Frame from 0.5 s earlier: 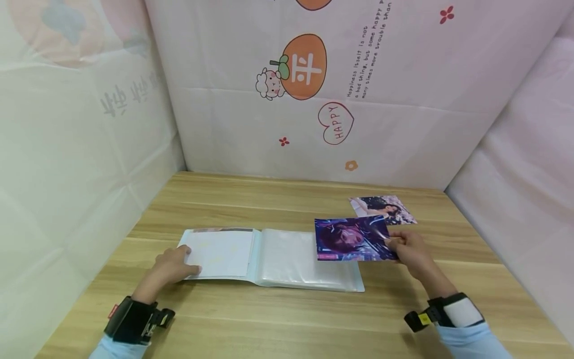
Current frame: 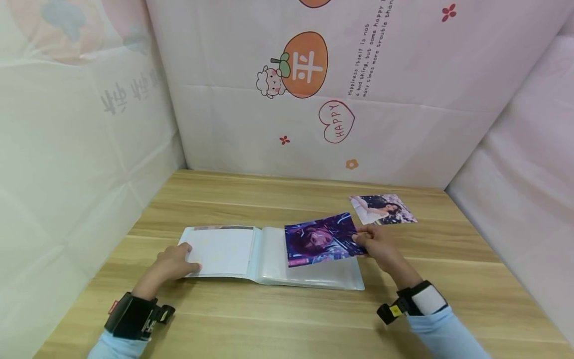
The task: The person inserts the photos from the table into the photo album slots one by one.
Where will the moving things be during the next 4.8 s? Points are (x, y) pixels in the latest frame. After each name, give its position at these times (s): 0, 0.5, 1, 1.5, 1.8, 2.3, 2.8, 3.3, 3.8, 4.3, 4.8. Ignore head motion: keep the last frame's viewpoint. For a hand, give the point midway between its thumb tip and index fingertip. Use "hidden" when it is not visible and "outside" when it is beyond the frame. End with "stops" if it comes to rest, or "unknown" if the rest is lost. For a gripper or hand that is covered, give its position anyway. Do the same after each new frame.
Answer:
purple portrait photo: (323, 240) (301, 241) (289, 241) (286, 242) (284, 246) (284, 247) (278, 248) (267, 249) (256, 249) (247, 249) (242, 249)
right hand: (361, 234) (337, 231) (324, 229) (320, 232) (320, 238) (320, 241) (316, 242) (307, 245) (297, 248) (291, 250) (284, 250)

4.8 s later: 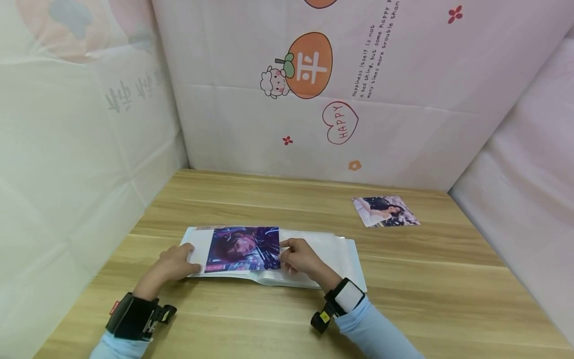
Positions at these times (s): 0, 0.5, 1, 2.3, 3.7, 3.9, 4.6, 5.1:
purple portrait photo: (244, 249) (237, 249) (228, 248) (220, 247) stops
photo of woman in white dress: (386, 211) (386, 211) (386, 211) (386, 211) (386, 211) (386, 210) (374, 215) (375, 219)
right hand: (285, 252) (278, 252) (270, 251) (257, 251) (370, 227) (375, 227) (390, 237) (394, 241)

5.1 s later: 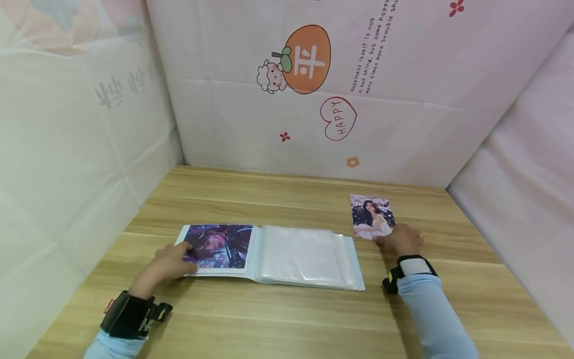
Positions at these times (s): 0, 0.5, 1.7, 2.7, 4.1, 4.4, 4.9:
photo of woman in white dress: (373, 217) (374, 223) (383, 223) (364, 208) (279, 247) (278, 243) (270, 239)
left hand: (199, 259) (199, 259) (198, 259) (216, 239) (248, 235) (246, 233) (240, 231)
right hand: (392, 239) (395, 243) (409, 244) (392, 227) (321, 245) (323, 242) (344, 246)

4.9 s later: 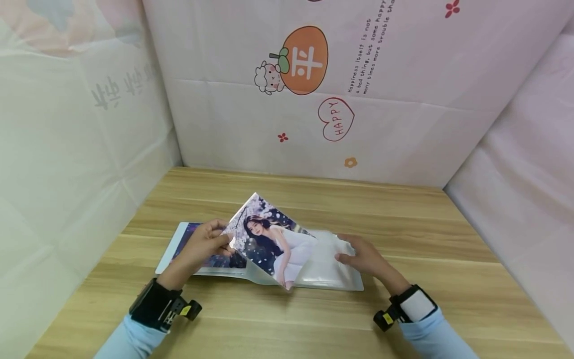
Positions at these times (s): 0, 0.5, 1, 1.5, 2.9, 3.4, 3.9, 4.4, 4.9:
photo of woman in white dress: (268, 240) (264, 239) (237, 236) (219, 231) (234, 243) (235, 243) (241, 244) (249, 246) (255, 248)
left hand: (238, 233) (233, 234) (211, 232) (192, 228) (203, 238) (203, 236) (207, 237) (216, 238) (223, 241)
right hand: (343, 246) (349, 259) stops

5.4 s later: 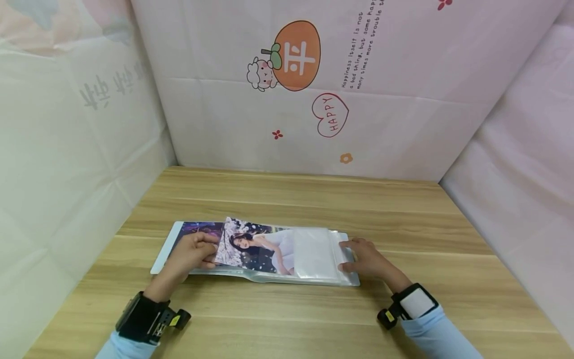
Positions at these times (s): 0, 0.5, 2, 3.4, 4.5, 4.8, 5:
photo of woman in white dress: (257, 247) (262, 248) (283, 251) (296, 252) stops
left hand: (222, 244) (229, 246) (248, 252) (260, 258) (222, 237) (210, 234) (202, 240)

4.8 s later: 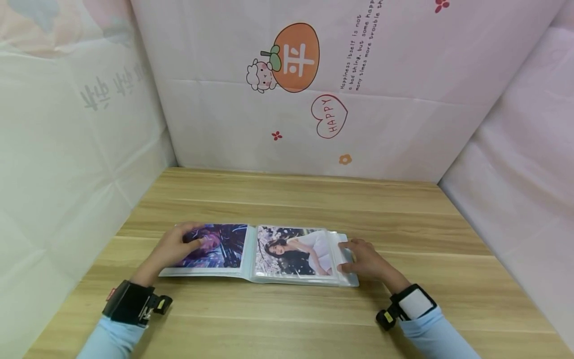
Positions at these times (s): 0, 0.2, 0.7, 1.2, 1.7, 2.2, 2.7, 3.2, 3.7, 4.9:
purple portrait photo: (208, 246) (208, 246) (208, 245) (208, 245) (207, 243) (209, 236) (211, 231) (225, 225) (239, 222) hidden
light blue photo album: (257, 254) (257, 254) (257, 254) (257, 253) (256, 252) (256, 249) (257, 245) (263, 241) (277, 242) (302, 247)
left hand: (207, 233) (200, 238) (190, 241) (179, 242) (171, 245) (174, 232) (181, 233) (213, 231) (240, 233) (268, 276)

